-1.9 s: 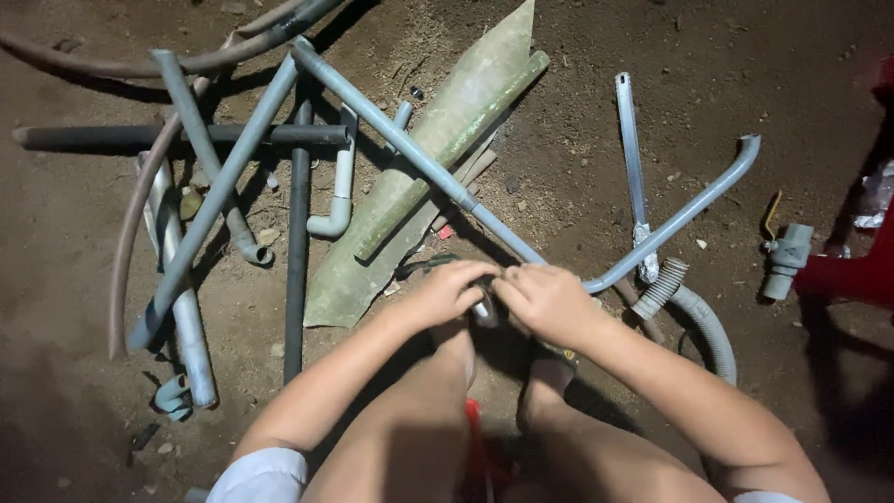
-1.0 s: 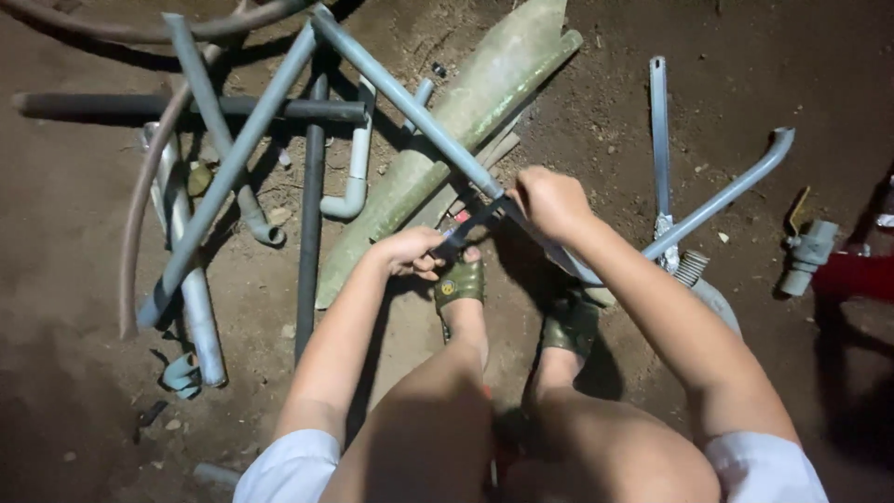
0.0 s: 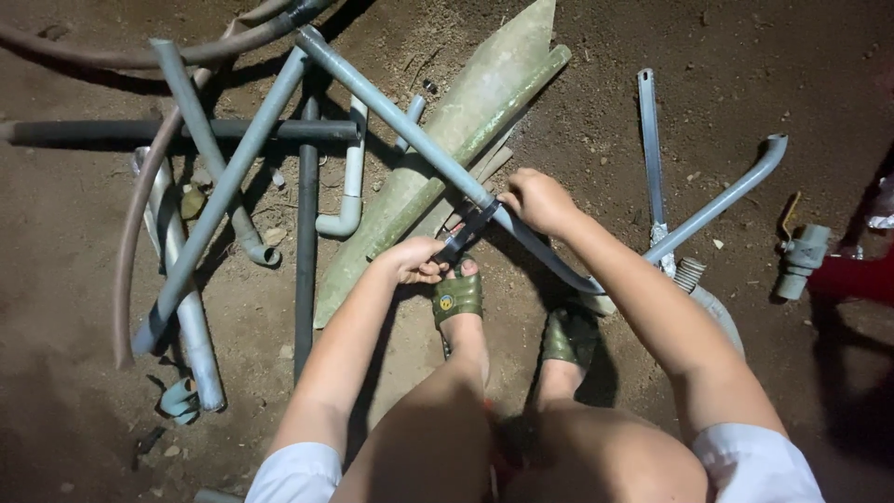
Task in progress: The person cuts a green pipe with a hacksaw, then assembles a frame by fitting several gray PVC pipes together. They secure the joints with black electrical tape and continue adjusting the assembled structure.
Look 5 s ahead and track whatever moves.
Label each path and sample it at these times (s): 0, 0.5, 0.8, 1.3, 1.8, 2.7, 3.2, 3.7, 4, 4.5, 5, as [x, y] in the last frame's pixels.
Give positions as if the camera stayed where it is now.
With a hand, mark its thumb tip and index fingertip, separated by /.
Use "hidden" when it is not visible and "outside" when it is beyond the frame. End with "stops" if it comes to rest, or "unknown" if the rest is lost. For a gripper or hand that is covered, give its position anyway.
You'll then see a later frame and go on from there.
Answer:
black electrical tape roll: [447, 253] [447, 255] [448, 254] [451, 251] [455, 241] [493, 224] [507, 224] [511, 227] [513, 235] [507, 236] [508, 223]
straight gray-green PVC pipe: [397, 119] [397, 119] [397, 119] [397, 119] [400, 124] [339, 162] [341, 195] [344, 181] [336, 215] [339, 216] [310, 185]
bent gray PVC pipe: [648, 257] [648, 257] [648, 257] [648, 257] [633, 285] [673, 331] [692, 327] [694, 325] [692, 319] [697, 319] [677, 310]
left hand: [448, 249]/[447, 262] [449, 247]/[447, 264] [447, 247]/[448, 259] [449, 242]/[449, 251] [450, 241]/[448, 244] [489, 220]/[484, 217] [503, 222]/[496, 215] [507, 217]/[504, 209] [517, 225]/[510, 207] [467, 211]/[513, 210] [393, 234]/[477, 192]
right hand: [505, 198]/[514, 197] [500, 205]/[501, 203] [496, 205]/[498, 202] [507, 203]/[504, 192] [488, 223]/[495, 204] [507, 279]/[507, 249] [510, 287]/[520, 239] [510, 283]/[518, 258] [510, 293]/[518, 271] [502, 293]/[503, 272] [496, 277]/[495, 261]

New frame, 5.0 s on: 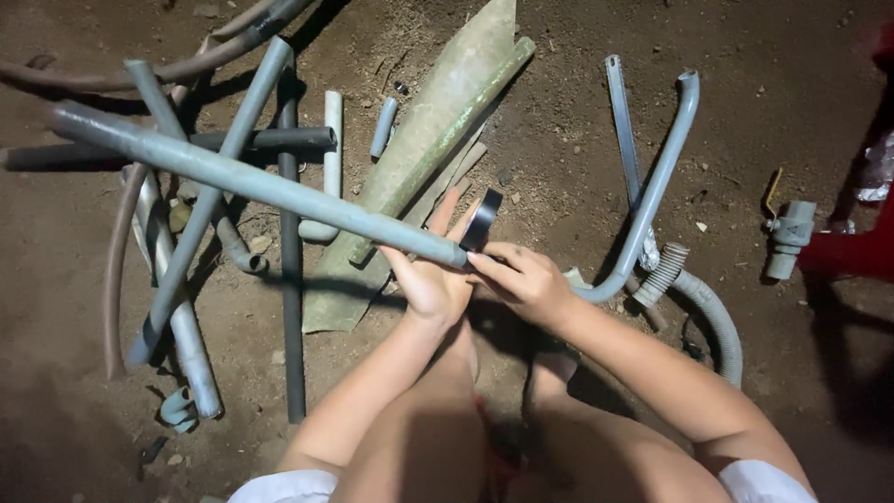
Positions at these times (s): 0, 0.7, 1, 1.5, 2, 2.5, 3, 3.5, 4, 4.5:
black electrical tape roll: [483, 219] [490, 216] [501, 214] [499, 242] [494, 275] [478, 288] [467, 264] [475, 266] [482, 273] [482, 265]
straight gray-green PVC pipe: [265, 187] [307, 183] [315, 193] [331, 185] [354, 191] [336, 181] [340, 139] [338, 131] [347, 145] [333, 120]
bent gray PVC pipe: [613, 284] [641, 296] [644, 292] [645, 297] [659, 294] [633, 293] [639, 301] [646, 304] [668, 303] [669, 293]
left hand: [370, 236]/[453, 192] [441, 225]/[464, 218] [453, 228]/[462, 228] [462, 224]/[468, 232] [469, 234]/[485, 218] [485, 279]/[471, 230] [481, 290]/[472, 231] [490, 294]/[480, 241] [503, 300]/[488, 251] [497, 296]/[485, 247]
right hand: [474, 273]/[471, 257] [467, 241]/[494, 180] [484, 233]/[509, 172] [475, 276]/[509, 189] [481, 297]/[492, 249] [477, 323]/[493, 255] [512, 271]/[514, 241] [522, 264]/[515, 227] [503, 237]/[492, 222] [495, 230]/[491, 222]

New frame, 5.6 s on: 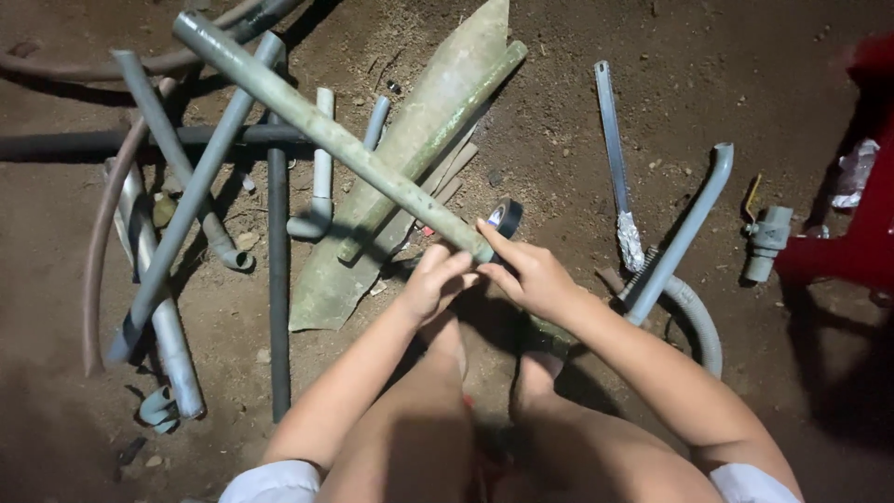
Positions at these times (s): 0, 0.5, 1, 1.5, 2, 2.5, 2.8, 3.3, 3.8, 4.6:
black electrical tape roll: [504, 219] [500, 224] [497, 218] [506, 220] [505, 268] [474, 285] [470, 291] [473, 266] [467, 269] [504, 230]
straight gray-green PVC pipe: [335, 140] [339, 157] [346, 166] [347, 168] [338, 155] [339, 147] [361, 152] [373, 118] [391, 124] [357, 133]
bent gray PVC pipe: [636, 314] [643, 317] [650, 314] [636, 316] [624, 316] [615, 306] [620, 328] [626, 327] [629, 317] [634, 321]
left hand: [470, 257]/[472, 241] [474, 240]/[483, 229] [464, 240]/[473, 231] [465, 239]/[465, 235] [479, 241]/[472, 238] [469, 237]/[470, 232] [460, 234]/[465, 229] [476, 264]/[476, 237] [466, 266]/[475, 247] [436, 194]/[449, 183]
right hand: [483, 271]/[479, 225] [511, 246]/[529, 187] [490, 229]/[503, 202] [491, 235]/[513, 198] [485, 289]/[513, 236] [467, 323]/[479, 272] [487, 302]/[499, 247] [517, 283]/[521, 251] [526, 285]/[525, 245] [522, 286]/[519, 250]

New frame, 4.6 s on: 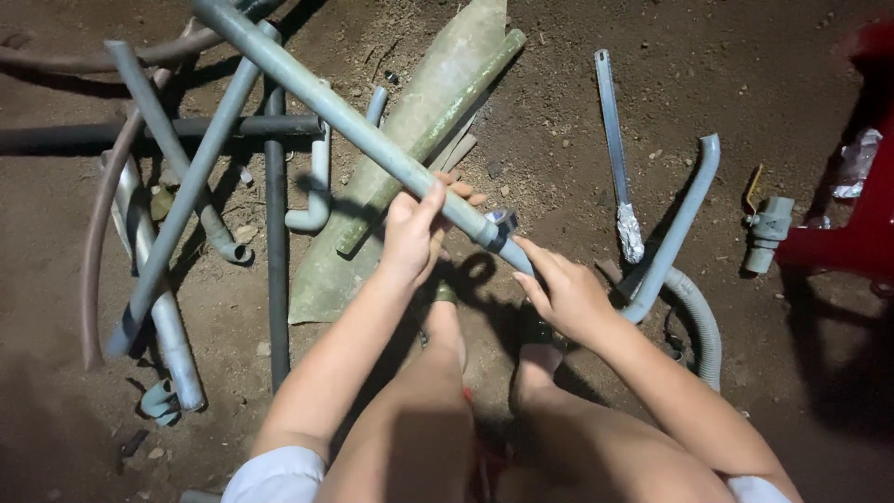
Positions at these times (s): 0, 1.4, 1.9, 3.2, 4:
black electrical tape roll: [501, 222] [471, 257] [496, 267] [568, 270] [540, 241]
straight gray-green PVC pipe: [352, 126] [386, 174] [346, 178] [298, 131] [336, 117]
bent gray PVC pipe: [633, 312] [604, 278] stops
left hand: [432, 187]/[446, 175] [383, 170]/[412, 185] [356, 173]/[379, 186] [354, 186]/[316, 172] [496, 240]/[494, 236]
right hand: [521, 279]/[518, 242] [459, 302]/[458, 233] [485, 295]/[502, 275] [560, 281]/[556, 259] [548, 250]/[544, 229]

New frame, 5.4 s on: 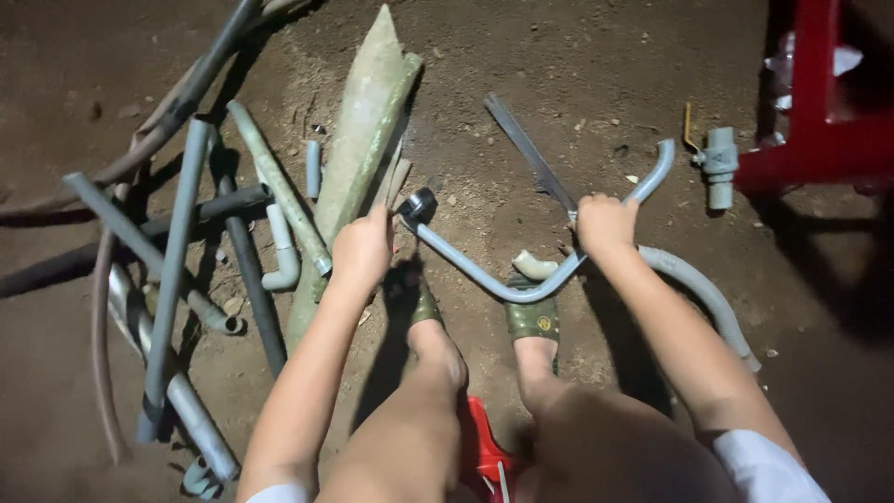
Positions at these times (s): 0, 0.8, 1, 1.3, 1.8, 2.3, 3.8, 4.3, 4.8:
black electrical tape roll: [418, 207] [393, 208] [391, 210] [374, 223] [413, 214] [402, 206] [398, 248] [369, 217] [345, 217]
hacksaw blade with wrapped handle: [546, 176] [530, 180] [529, 192] [543, 163] [463, 165] [390, 210] [453, 130] [498, 182] [520, 237]
left hand: [391, 227]/[381, 219] [362, 212]/[352, 218] [364, 214]/[359, 216] [372, 212]/[366, 216] [391, 220]/[391, 216] [364, 217]/[364, 213] [376, 242]/[374, 238] [343, 220]/[337, 219] [327, 207]/[318, 221]
right hand: [589, 211]/[587, 214] [573, 218]/[586, 212] [573, 225]/[583, 210] [573, 205]/[581, 198] [493, 215]/[495, 206] [429, 250]/[423, 241] [457, 227]/[455, 212] [532, 257]/[527, 242] [588, 249]/[583, 222]

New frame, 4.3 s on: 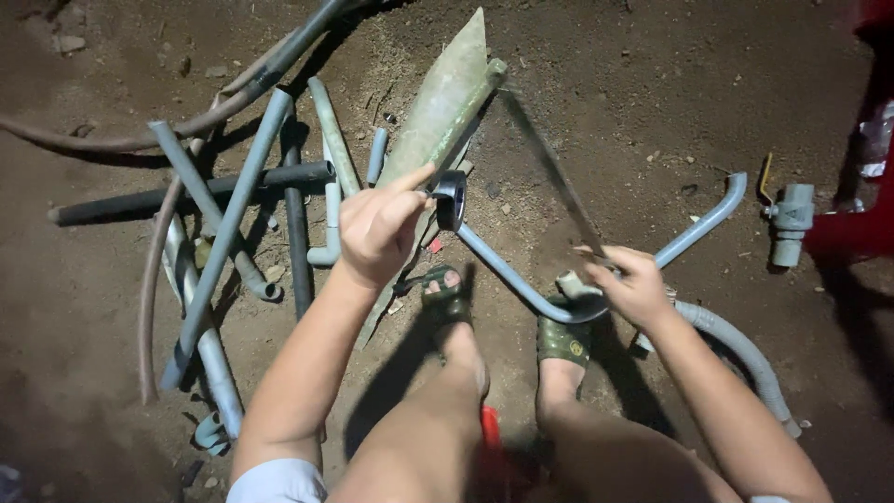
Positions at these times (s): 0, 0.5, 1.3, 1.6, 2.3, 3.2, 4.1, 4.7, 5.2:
black electrical tape roll: [451, 200] [432, 196] [458, 202] [480, 218] [481, 172] [444, 198] [474, 225] [464, 215] [451, 243]
hacksaw blade with wrapped handle: [564, 191] [578, 249] [563, 258] [557, 258] [533, 223] [521, 233] [525, 245] [518, 252] [519, 250]
left hand: [426, 199]/[421, 197] [416, 183]/[407, 195] [453, 209]/[444, 221] [452, 211]/[445, 222] [467, 252]/[463, 251] [453, 265]/[448, 260] [429, 260]/[428, 253] [476, 256]/[429, 258] [442, 270]/[427, 269]
right hand: [586, 270]/[583, 255] [647, 272]/[647, 244] [626, 272]/[632, 239] [611, 269]/[617, 236] [600, 264]/[620, 231] [607, 272]/[645, 240] [621, 279]/[653, 260] [607, 312]/[641, 267] [628, 291]/[628, 263]

